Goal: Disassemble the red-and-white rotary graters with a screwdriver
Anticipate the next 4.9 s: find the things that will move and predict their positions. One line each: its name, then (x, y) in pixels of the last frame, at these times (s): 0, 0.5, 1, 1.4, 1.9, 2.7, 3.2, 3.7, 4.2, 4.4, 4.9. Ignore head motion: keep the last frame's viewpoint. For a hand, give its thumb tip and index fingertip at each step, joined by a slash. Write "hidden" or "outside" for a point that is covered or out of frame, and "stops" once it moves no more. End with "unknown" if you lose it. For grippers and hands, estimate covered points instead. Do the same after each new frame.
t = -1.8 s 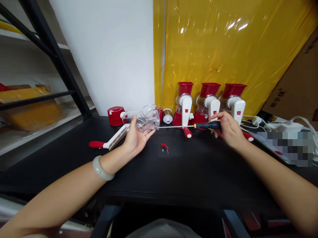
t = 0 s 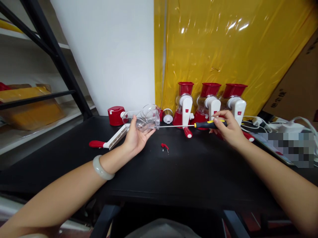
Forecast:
right hand: (212, 119)/(214, 117) (220, 118)/(214, 117) (213, 121)/(214, 116) (218, 117)/(213, 120) (217, 119)/(213, 117) (219, 119)/(213, 117) (213, 122)/(216, 115) (213, 119)/(212, 116) (219, 116)/(213, 115) (215, 119)/(209, 121) (220, 117)/(213, 117)

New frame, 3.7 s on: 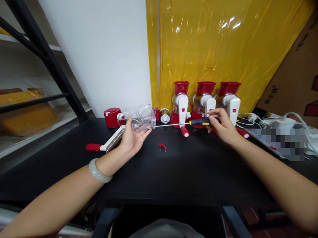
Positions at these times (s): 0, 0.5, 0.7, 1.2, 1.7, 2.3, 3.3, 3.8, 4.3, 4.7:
clear plastic grater housing: (142, 119) (142, 118) (142, 118) (143, 119) (142, 118) (142, 119) (139, 106) (136, 111) (139, 112) (140, 113)
black and yellow screwdriver: (195, 122) (195, 121) (195, 123) (196, 123) (195, 123) (196, 124) (196, 108) (191, 117) stops
left hand: (130, 116)/(139, 114) (131, 116)/(140, 115) (130, 116)/(139, 115) (131, 116)/(140, 115) (130, 116)/(139, 115) (131, 116)/(141, 115) (126, 104)/(137, 104) (123, 109)/(134, 108) (128, 112)/(138, 110) (128, 112)/(138, 110)
right hand: (209, 117)/(208, 114) (214, 114)/(208, 113) (210, 117)/(205, 119) (215, 115)/(208, 115) (209, 118)/(207, 115) (209, 117)/(208, 117) (212, 104)/(215, 99) (205, 108)/(202, 113) (211, 108)/(206, 113) (205, 113)/(205, 113)

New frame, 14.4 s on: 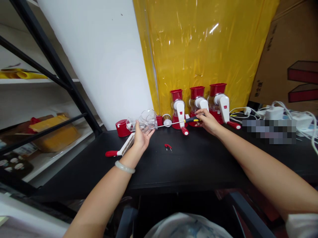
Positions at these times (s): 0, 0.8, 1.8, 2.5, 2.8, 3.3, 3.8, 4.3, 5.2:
right hand: (196, 116)/(197, 114) (194, 116)/(196, 115) (195, 117)/(197, 114) (197, 111)/(197, 117) (194, 115)/(198, 114) (198, 110)/(197, 115) (197, 117)/(198, 114) (195, 115)/(198, 114) (196, 113)/(199, 113)

